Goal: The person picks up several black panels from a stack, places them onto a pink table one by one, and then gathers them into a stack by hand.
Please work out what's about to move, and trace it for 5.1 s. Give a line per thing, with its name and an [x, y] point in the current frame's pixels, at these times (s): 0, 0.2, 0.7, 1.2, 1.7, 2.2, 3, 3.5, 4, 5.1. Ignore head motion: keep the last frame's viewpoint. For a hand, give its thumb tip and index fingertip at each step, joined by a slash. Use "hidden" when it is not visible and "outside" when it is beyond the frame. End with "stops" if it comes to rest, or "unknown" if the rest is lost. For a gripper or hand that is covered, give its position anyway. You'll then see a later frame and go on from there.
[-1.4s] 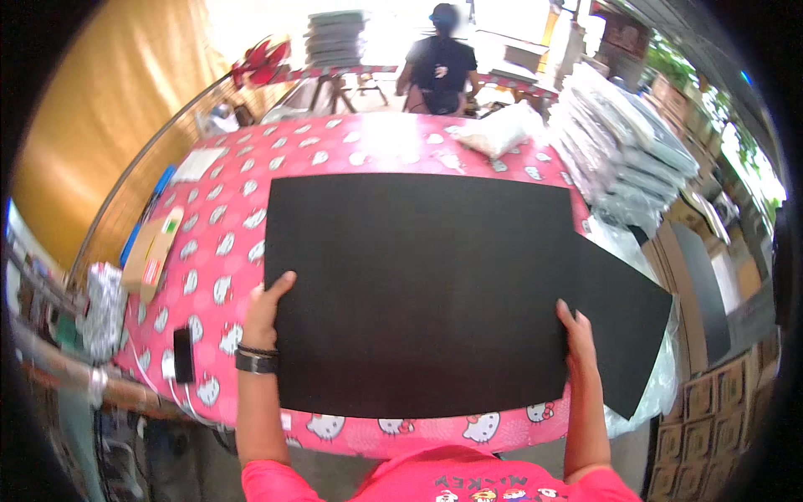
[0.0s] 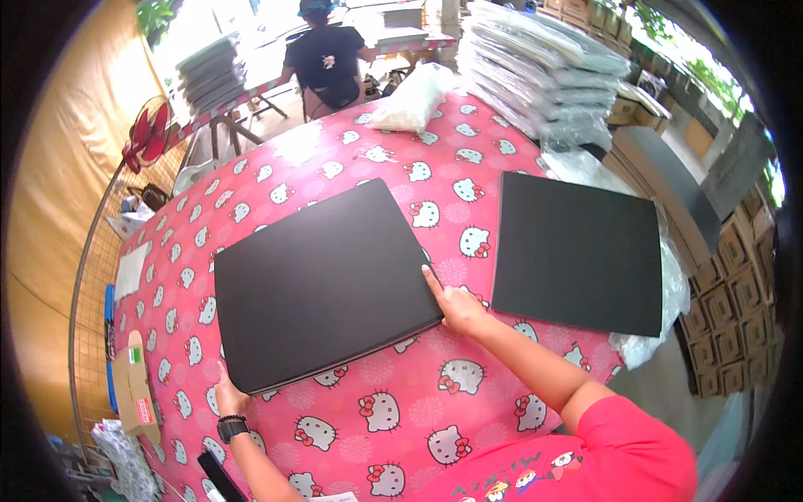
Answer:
stack of black panels: [321, 286] [323, 285] [341, 271] stops
stack of black panels: [580, 254] [580, 254] [580, 254] [574, 255] [616, 249] [549, 386] [505, 349] [477, 385] [429, 377] [447, 390]
left hand: [244, 388]/[217, 359] [247, 387]/[216, 355] [377, 274]/[353, 241] [482, 226]/[453, 225] [494, 222]/[482, 218] [339, 453]/[325, 441] [374, 463]/[355, 452] [385, 445]/[355, 451] [363, 435]/[334, 450] [613, 296]/[612, 285]
right hand: [449, 314]/[430, 266] [447, 308]/[429, 266] [630, 241]/[628, 241] [639, 228]/[634, 234] [699, 256]/[694, 250] [679, 309]/[669, 274] [641, 302]/[628, 286] [569, 336]/[571, 309] [694, 263]/[697, 257] [695, 254]/[704, 229]

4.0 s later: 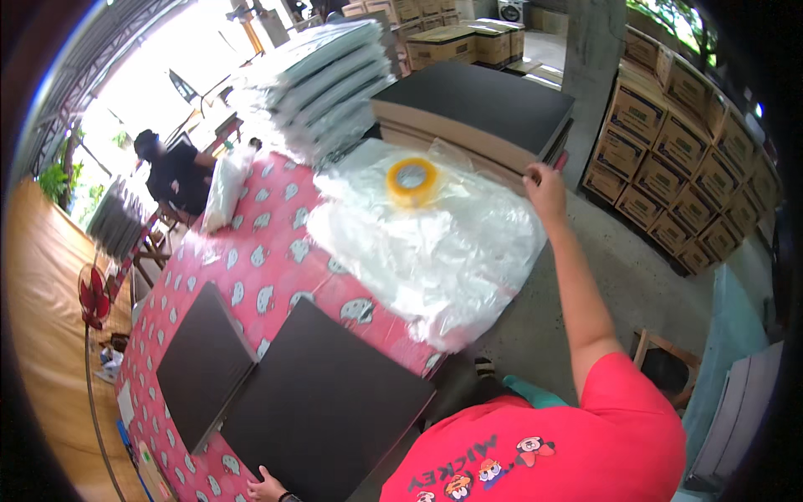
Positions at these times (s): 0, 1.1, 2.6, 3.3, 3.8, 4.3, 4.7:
thick stack of black panels: [479, 103] [475, 102] [477, 108] [544, 174] [481, 251] [309, 418] [325, 415]
left hand: [262, 463]/[251, 477] [389, 292]/[378, 283] [394, 288]/[381, 279] [461, 135]/[441, 147] [367, 265]/[368, 276] [248, 495]/[248, 492] [270, 474]/[272, 475]
right hand: [518, 183]/[522, 172] [526, 168]/[522, 131] [547, 136]/[544, 147] [643, 227]/[627, 234] [622, 256]/[621, 253] [416, 366]/[416, 345] [382, 340]/[395, 319]

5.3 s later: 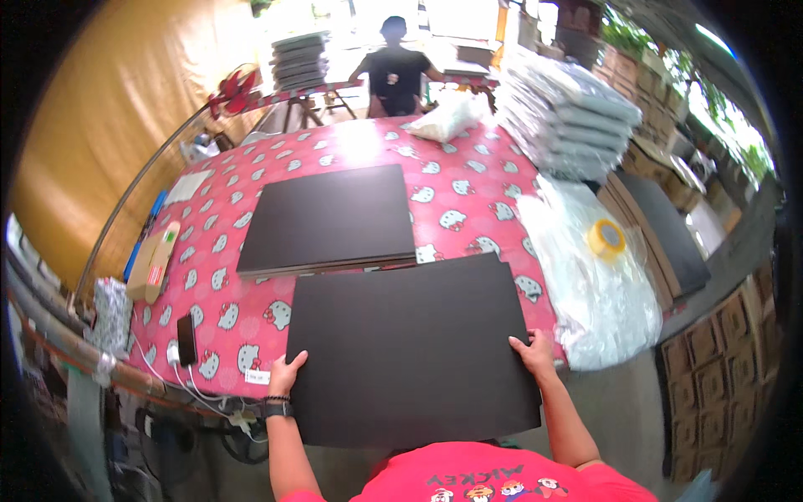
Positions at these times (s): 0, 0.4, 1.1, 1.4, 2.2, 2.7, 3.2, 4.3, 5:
thick stack of black panels: [408, 354] [374, 369] [367, 370] [369, 377] [390, 295] [404, 311] [420, 300] [522, 269] [513, 272]
left hand: [304, 353]/[303, 354] [260, 391]/[273, 395] [279, 415]/[281, 416] [290, 440]/[286, 440] [225, 420]/[193, 379] [243, 380]/[227, 351] [197, 369]/[211, 342] [433, 250]/[374, 249] [438, 254]/[371, 250]
right hand: [511, 336]/[529, 328] [464, 327]/[479, 317] [421, 272]/[441, 264] [419, 285]/[444, 276] [623, 221]/[601, 206] [564, 302]/[550, 255] [552, 302]/[536, 264] [598, 296]/[608, 240] [586, 309]/[614, 247]

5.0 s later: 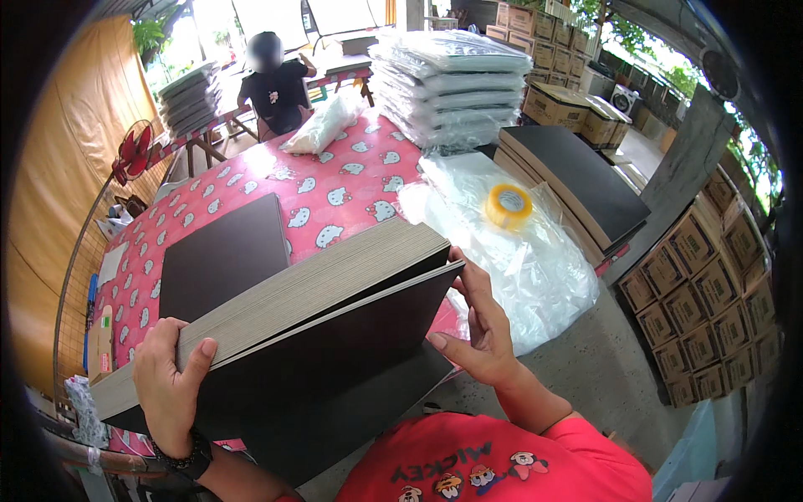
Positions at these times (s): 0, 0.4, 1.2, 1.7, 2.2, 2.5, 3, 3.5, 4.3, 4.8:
left hand: [213, 339]/[183, 338] [211, 339]/[183, 338] [212, 337]/[183, 335] [210, 340]/[183, 336] [205, 336]/[181, 335] [205, 337]/[182, 336] [203, 338]/[181, 336] [203, 338]/[181, 336] [188, 335]/[180, 332] [189, 331]/[180, 330]
right hand: [434, 338]/[459, 251] [435, 343]/[462, 250] [446, 347]/[460, 255] [467, 337]/[463, 249] [462, 329]/[463, 251] [469, 311]/[450, 233] [471, 309]/[453, 232] [465, 319]/[448, 238] [464, 324]/[456, 246] [462, 300]/[444, 234]

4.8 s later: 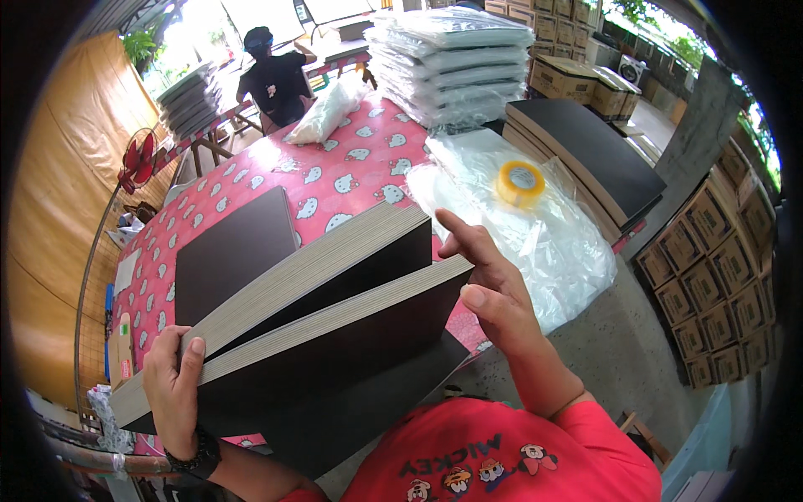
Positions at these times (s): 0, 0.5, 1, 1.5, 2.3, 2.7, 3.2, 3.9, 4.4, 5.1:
thick stack of black panels: [307, 329] [305, 328] [304, 331] [305, 333] [300, 329] [301, 324] [298, 327] [294, 333] [294, 326] [311, 357]
right hand: [463, 295]/[443, 222] [461, 293]/[437, 227] [458, 298]/[438, 221] [464, 289]/[439, 223] [453, 293]/[433, 215] [449, 297]/[432, 221] [445, 288]/[437, 230] [463, 260]/[422, 215] [459, 256]/[417, 226] [359, 249]/[353, 223]

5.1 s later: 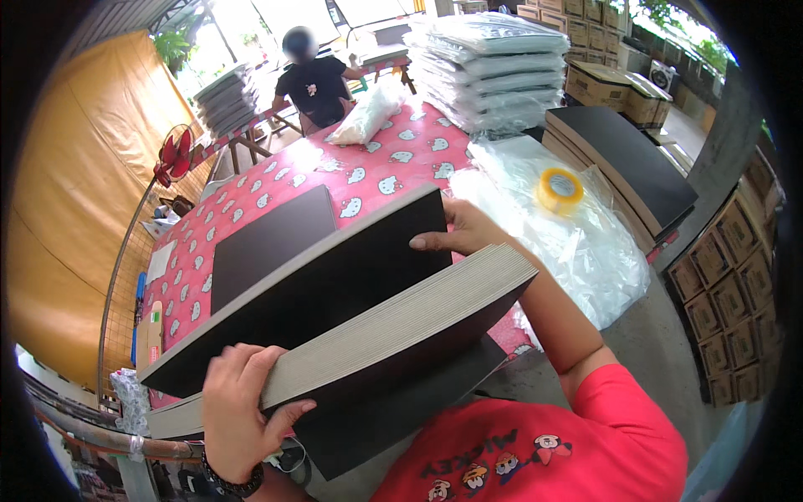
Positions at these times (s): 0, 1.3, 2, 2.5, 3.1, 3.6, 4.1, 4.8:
stack of black panels: [391, 402] [391, 402] [391, 402] [391, 402] [391, 402] [391, 402] [391, 402] [386, 358]
thick stack of black panels: [364, 348] [346, 333] [335, 334] [286, 235] [292, 261] [289, 253] [286, 260] [290, 248]
thin stack of black panels: [320, 282] [554, 218] [554, 218] [554, 218] [554, 218] [554, 218] [554, 218] [550, 227]
left hand: [315, 408]/[281, 358] [189, 437]/[161, 435] [253, 413]/[237, 391] [195, 248]/[201, 253] [210, 280]/[219, 281] [220, 310]/[219, 298] [215, 318]/[211, 302] [296, 408]/[276, 397]
right hand: [414, 246]/[407, 220] [476, 335]/[464, 279] [505, 292]/[508, 273] [366, 159]/[389, 165] [361, 203]/[371, 219] [360, 215]/[365, 227] [346, 223]/[353, 238] [611, 296]/[625, 298]

